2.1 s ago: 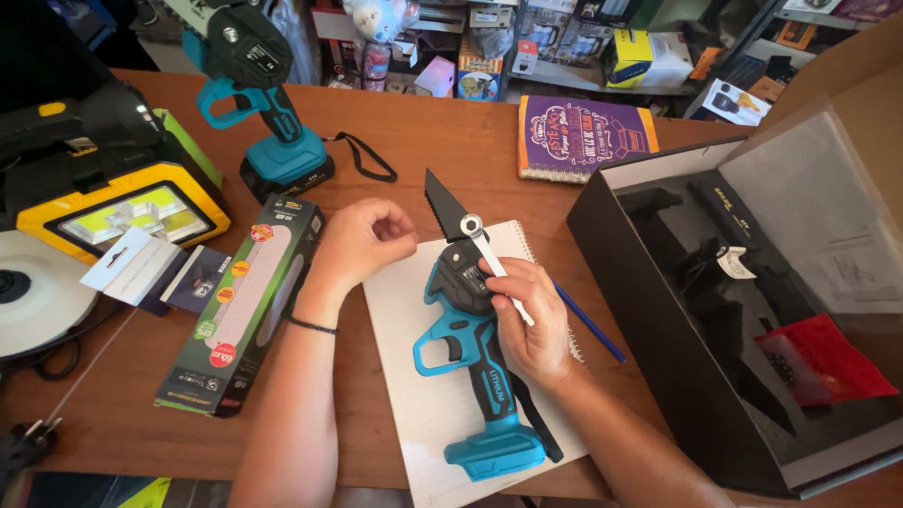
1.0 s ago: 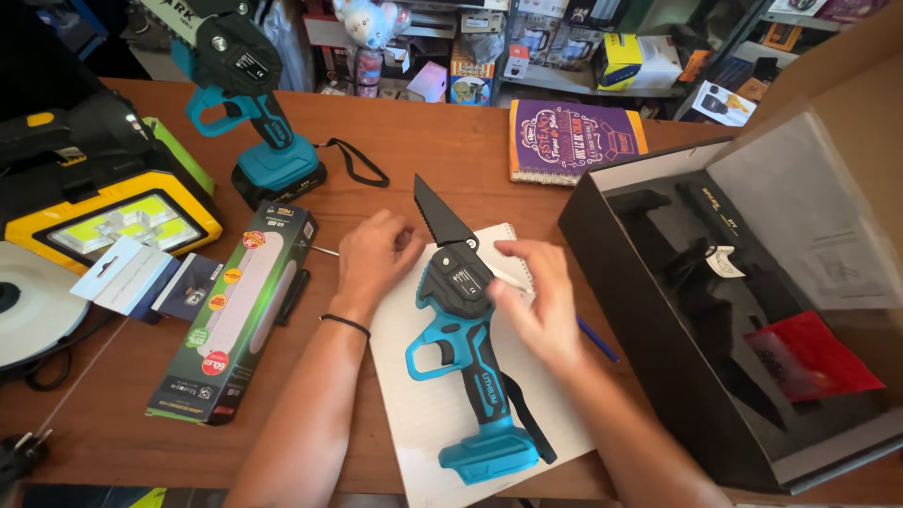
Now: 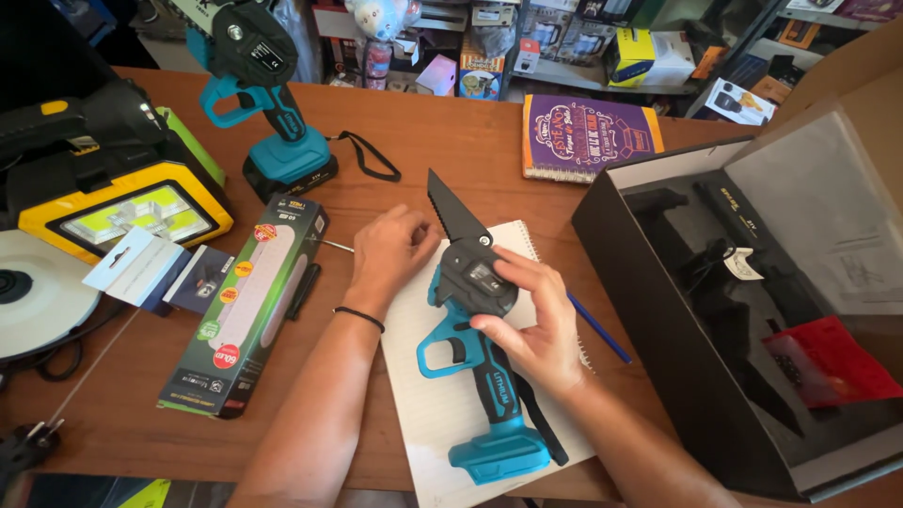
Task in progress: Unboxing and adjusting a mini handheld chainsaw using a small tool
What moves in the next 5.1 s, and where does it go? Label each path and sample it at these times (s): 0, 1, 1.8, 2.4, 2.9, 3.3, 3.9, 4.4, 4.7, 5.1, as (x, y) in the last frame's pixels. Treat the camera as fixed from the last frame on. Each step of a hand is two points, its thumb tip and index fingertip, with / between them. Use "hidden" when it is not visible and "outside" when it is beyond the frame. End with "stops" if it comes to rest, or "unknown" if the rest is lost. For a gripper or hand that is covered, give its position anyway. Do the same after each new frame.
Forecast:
teal mini chainsaw without battery: (477, 341) (477, 341) (477, 336) (477, 334) (483, 332) (478, 334) (465, 330) stops
black chainsaw side cover: (476, 278) (517, 241) (519, 234) stops
left hand: (436, 231)/(425, 236) (427, 224)/(422, 222) (464, 286)/(443, 260) (463, 279)/(443, 258) (447, 250)/(447, 241) (440, 286)/(443, 247) (441, 285)/(442, 252) (445, 285)/(441, 256) (447, 278)/(444, 256) (445, 274)/(445, 253)
right hand: (471, 320)/(500, 263) (516, 255)/(524, 248) (505, 287)/(498, 266) (505, 286)/(499, 265) (505, 282)/(501, 262) (491, 280)/(492, 263) (445, 266)/(458, 269) (448, 266)/(452, 264) (454, 262)/(459, 264) (457, 257)/(465, 263)

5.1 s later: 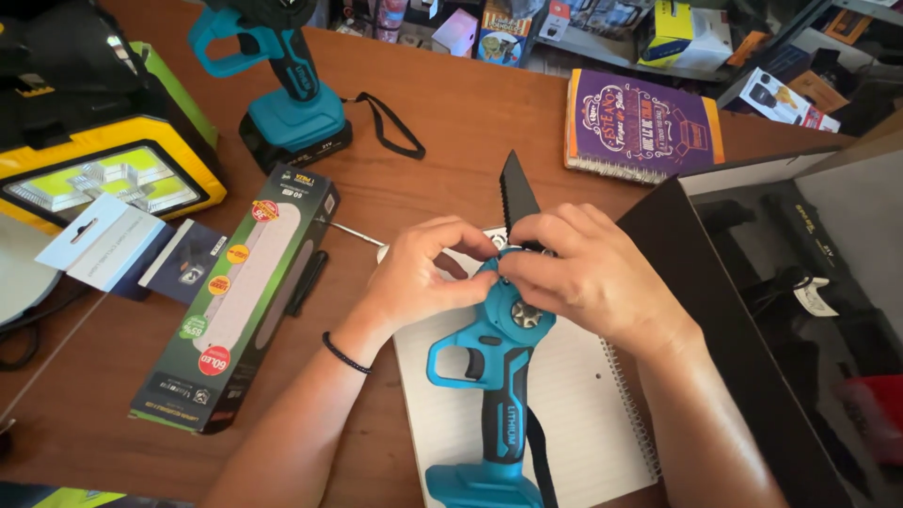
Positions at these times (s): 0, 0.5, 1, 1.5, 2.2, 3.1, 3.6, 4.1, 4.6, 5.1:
teal mini chainsaw without battery: (505, 351) (508, 354) (505, 353) (504, 349) (508, 348) (588, 300) (728, 294) outside (678, 297) (523, 291)
left hand: (492, 281)/(493, 256) (492, 283)/(498, 256) (490, 285)/(494, 257) (484, 270)/(496, 241) (473, 231)/(515, 235) (433, 233)/(492, 246) (477, 274)/(550, 259) (420, 325)/(570, 330) (538, 438)/(548, 374) (541, 293)/(538, 264)
right hand: (513, 265)/(522, 273) (517, 274)/(525, 275) (527, 271)/(514, 259) (515, 309)/(559, 267) outside/(570, 430) (823, 369)/(802, 308) (830, 279)/(795, 144) outside (756, 237)/(723, 224) (547, 193)/(495, 197)

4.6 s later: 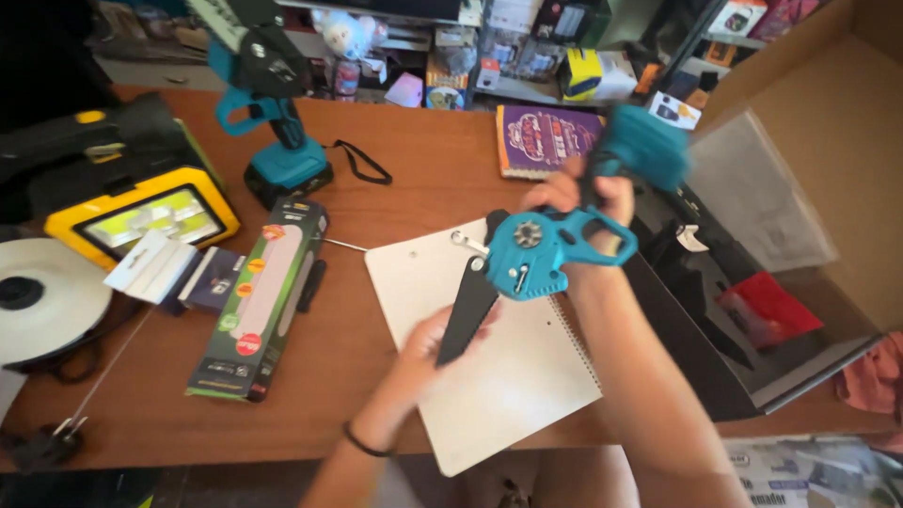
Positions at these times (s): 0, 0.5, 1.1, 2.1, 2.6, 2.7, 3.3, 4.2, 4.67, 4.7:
teal mini chainsaw without battery: (564, 233) (472, 252) (448, 228) (467, 225) (456, 216) (451, 214) (454, 218) (471, 232) stops
flat silver socket wrench: (476, 247) (476, 247) (476, 247) (508, 250) (505, 250) (503, 250) (504, 253) (511, 272) stops
left hand: (490, 346)/(492, 306) (481, 254)/(480, 241) (460, 226)/(450, 227) (457, 238)/(455, 203) (443, 229)/(433, 189) (438, 226)/(426, 187) (441, 233)/(430, 190) (443, 242)/(432, 197) (447, 246)/(438, 206) (447, 246)/(440, 206)
right hand: (597, 183)/(579, 180) (473, 183)/(438, 193) (520, 256)/(517, 244) (518, 276)/(526, 270) (518, 274)/(512, 264) (518, 274)/(513, 264) (517, 269)/(523, 272) (556, 252)/(551, 238) (546, 278)/(552, 261) (545, 278)/(552, 261)

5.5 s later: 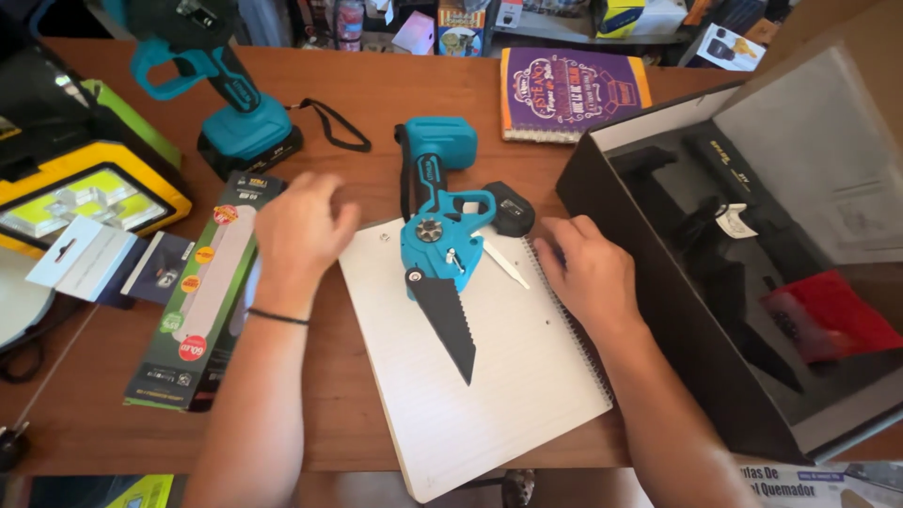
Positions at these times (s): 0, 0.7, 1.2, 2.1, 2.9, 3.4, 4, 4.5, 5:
thin silver screwdriver: hidden hidden (331, 193) (512, 248) (488, 244) (515, 293) (486, 298) stops
left hand: (354, 209)/(342, 187) (316, 234)/(318, 232) (322, 215)/(309, 205) (490, 260)/(486, 230) (415, 258)/(453, 238) (404, 244)/(445, 241) (411, 243)/(449, 241) (420, 242)/(448, 240) (420, 241)/(448, 239)
right hand: (540, 244)/(547, 227) (539, 241)/(543, 223) (540, 237)/(542, 221) (539, 265)/(536, 252) (499, 268)/(494, 262) (499, 304)/(507, 299) (487, 313)/(506, 335) (484, 309)/(497, 325) (481, 307)/(487, 307)

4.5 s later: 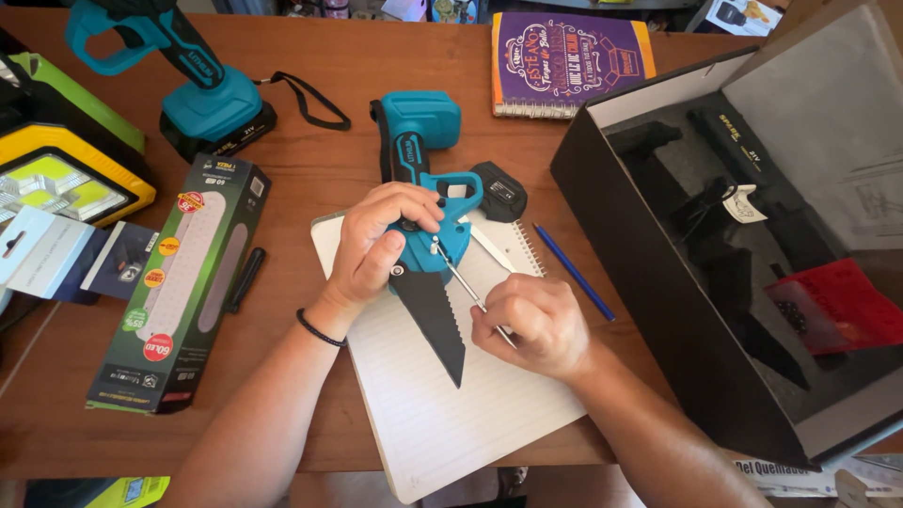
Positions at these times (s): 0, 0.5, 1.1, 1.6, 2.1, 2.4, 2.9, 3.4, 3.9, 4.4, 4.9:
left hand: (400, 237)/(434, 232) (400, 236)/(434, 230) (398, 236)/(433, 231) (401, 236)/(435, 230) (399, 236)/(434, 232) (401, 236)/(433, 231) (408, 242)/(429, 235) (416, 245)/(430, 240) stops
right hand: (473, 308)/(488, 326) (470, 306)/(476, 307) (476, 305)/(471, 311) (478, 304)/(478, 310) (472, 298)/(475, 298) (476, 292)/(496, 290) (480, 285)/(509, 304) (478, 287)/(491, 286) (470, 316)/(464, 312) (475, 304)/(484, 304) (477, 296)/(478, 290)

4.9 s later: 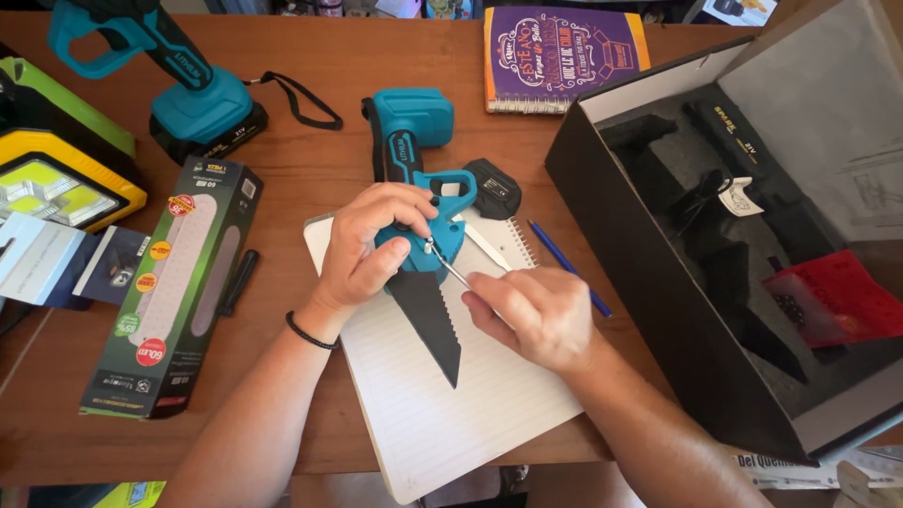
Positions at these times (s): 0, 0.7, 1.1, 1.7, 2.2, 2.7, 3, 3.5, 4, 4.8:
right hand: (471, 294)/(472, 288) (471, 299)/(458, 291) (473, 292)/(480, 278) (484, 293)/(494, 295) (484, 297)/(496, 300) (486, 297)/(498, 300) (479, 301)/(495, 303) (481, 301)/(489, 294) (478, 302)/(492, 299) (471, 307)/(483, 299)

